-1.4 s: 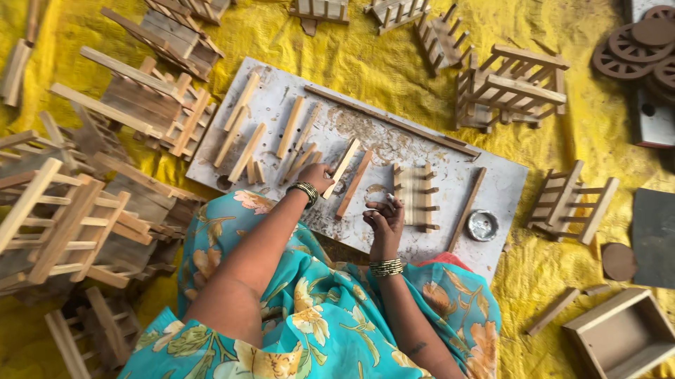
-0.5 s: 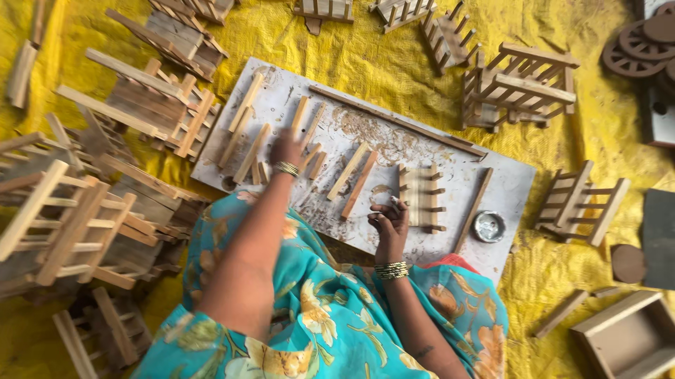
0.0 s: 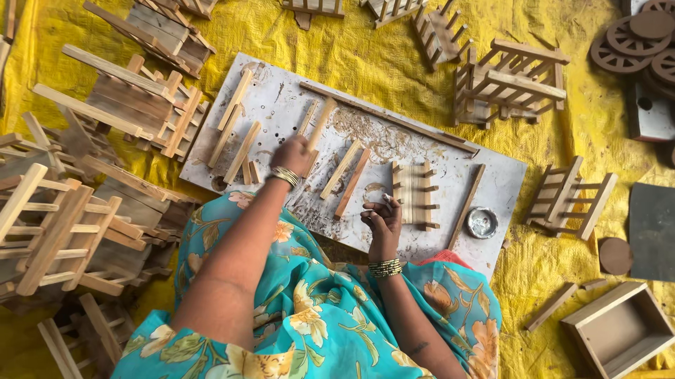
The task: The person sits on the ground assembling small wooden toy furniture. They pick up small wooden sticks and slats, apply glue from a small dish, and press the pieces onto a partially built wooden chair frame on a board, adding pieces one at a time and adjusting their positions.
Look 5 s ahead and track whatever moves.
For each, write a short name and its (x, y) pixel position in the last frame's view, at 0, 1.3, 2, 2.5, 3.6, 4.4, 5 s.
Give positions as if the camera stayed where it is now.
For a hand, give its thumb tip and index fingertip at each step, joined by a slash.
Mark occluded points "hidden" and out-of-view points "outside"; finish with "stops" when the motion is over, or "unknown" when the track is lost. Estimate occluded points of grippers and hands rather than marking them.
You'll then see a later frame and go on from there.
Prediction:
pale wooden stick: (341, 169) (344, 164) (344, 165) (340, 172) (345, 164) (260, 140) (352, 193)
pale wooden stick: (319, 126) (339, 161) (339, 161) (337, 166) (339, 161) (255, 141) (345, 191)
reddish wooden stick: (352, 181) (352, 181) (352, 181) (352, 181) (352, 181) (347, 169) (323, 177)
left hand: (310, 148)/(306, 141) (337, 190)/(325, 163) (336, 192)/(326, 168) (319, 209)/(333, 165) (337, 188)/(328, 157) (289, 145)/(279, 136) (357, 206)/(342, 178)

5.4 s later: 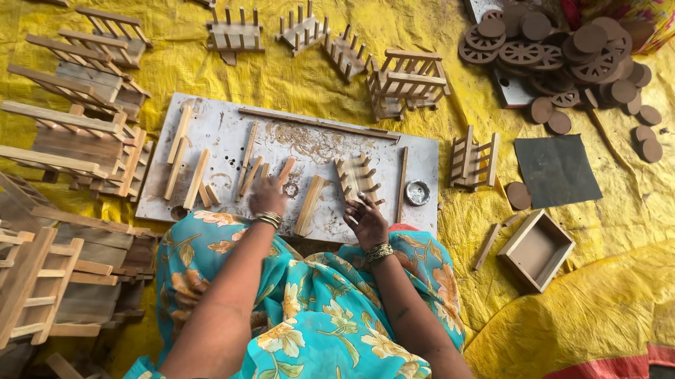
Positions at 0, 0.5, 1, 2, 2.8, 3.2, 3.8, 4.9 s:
reddish wooden stick: (281, 181) (281, 182) (227, 174) (225, 162) stops
left hand: (288, 192)/(275, 176) (278, 200)/(274, 183) (244, 183)/(229, 175) (245, 171)/(247, 174) (253, 176)/(253, 180) (254, 176)/(254, 181) (256, 180)/(259, 184) (261, 184)/(262, 188)
right hand: (368, 205)/(360, 192) (370, 208)/(361, 194) (371, 209)/(364, 197) (414, 213)/(421, 195) (411, 213)/(416, 194) (408, 213)/(410, 200) (423, 212)/(416, 195) (426, 207)/(422, 195)

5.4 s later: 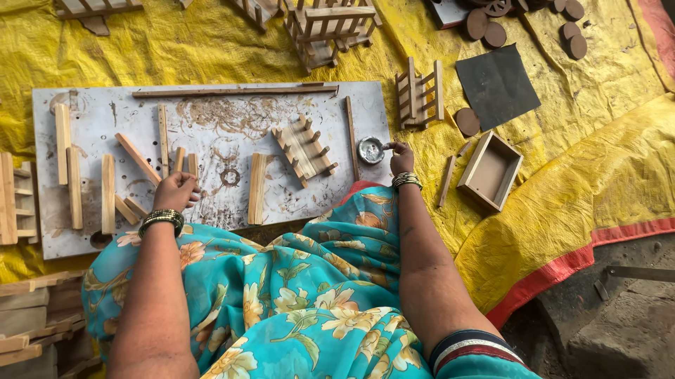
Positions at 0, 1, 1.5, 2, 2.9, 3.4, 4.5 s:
left hand: (197, 172)/(200, 176) (228, 170)/(230, 172) (225, 172)/(227, 175) (227, 173)/(228, 177) (226, 174)/(227, 178) (225, 174)/(226, 178) (214, 174)/(216, 176)
right hand: (393, 152)/(378, 135) (308, 136)/(288, 130) (306, 138)/(288, 133) (310, 143)/(287, 127) (312, 143)/(290, 133) (310, 139)/(287, 132) (388, 164)/(385, 148)

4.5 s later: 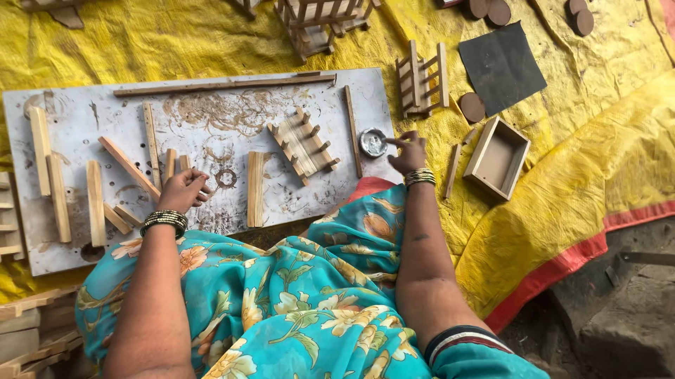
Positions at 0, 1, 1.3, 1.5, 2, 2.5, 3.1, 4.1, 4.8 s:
right hand: (390, 155)/(386, 138) (370, 156)/(369, 147) (374, 153)/(370, 144) (384, 143)/(374, 134) (324, 140)/(296, 133) (317, 149)/(293, 140) (320, 150)/(299, 138) (322, 148)/(294, 147) (403, 154)/(391, 136)

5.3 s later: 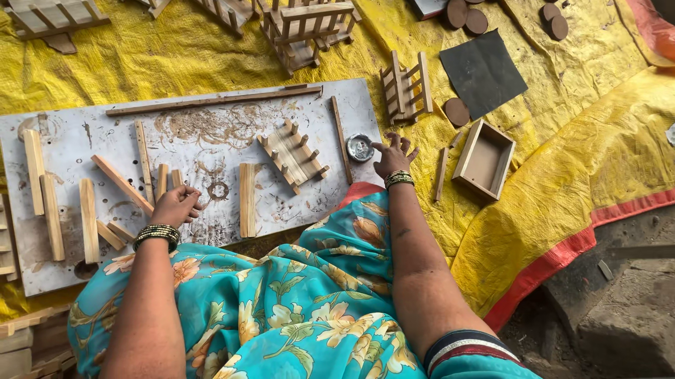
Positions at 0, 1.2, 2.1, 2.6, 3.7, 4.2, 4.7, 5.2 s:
right hand: (372, 166)/(370, 145) (370, 160)/(361, 144) (379, 153)/(361, 138) (335, 162)/(306, 147) (308, 162)/(284, 148) (309, 160)/(288, 148) (305, 166)/(281, 158) (394, 138)/(379, 121)

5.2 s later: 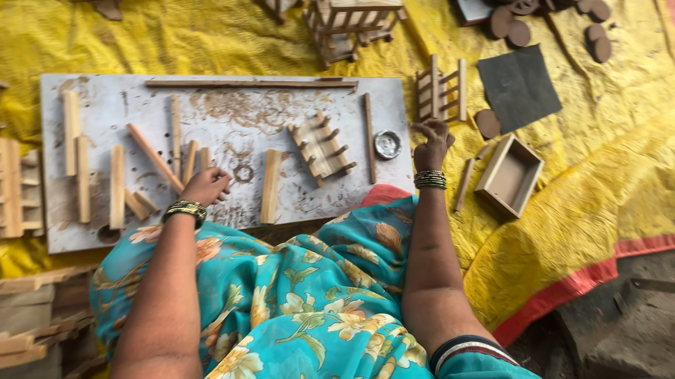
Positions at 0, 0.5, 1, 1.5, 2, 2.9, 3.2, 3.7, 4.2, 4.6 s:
small metal glue dish: (386, 144) (387, 146) (387, 145) (387, 145) (402, 129) (385, 141) stops
right hand: (421, 143)/(408, 124) (386, 163)/(387, 140) (385, 163)/(383, 145) (379, 161)/(381, 150) (407, 152)/(398, 124) (379, 160)/(382, 140) (390, 147)/(385, 139) (401, 148)/(399, 128) (350, 163)/(321, 151) (343, 161)/(318, 156)

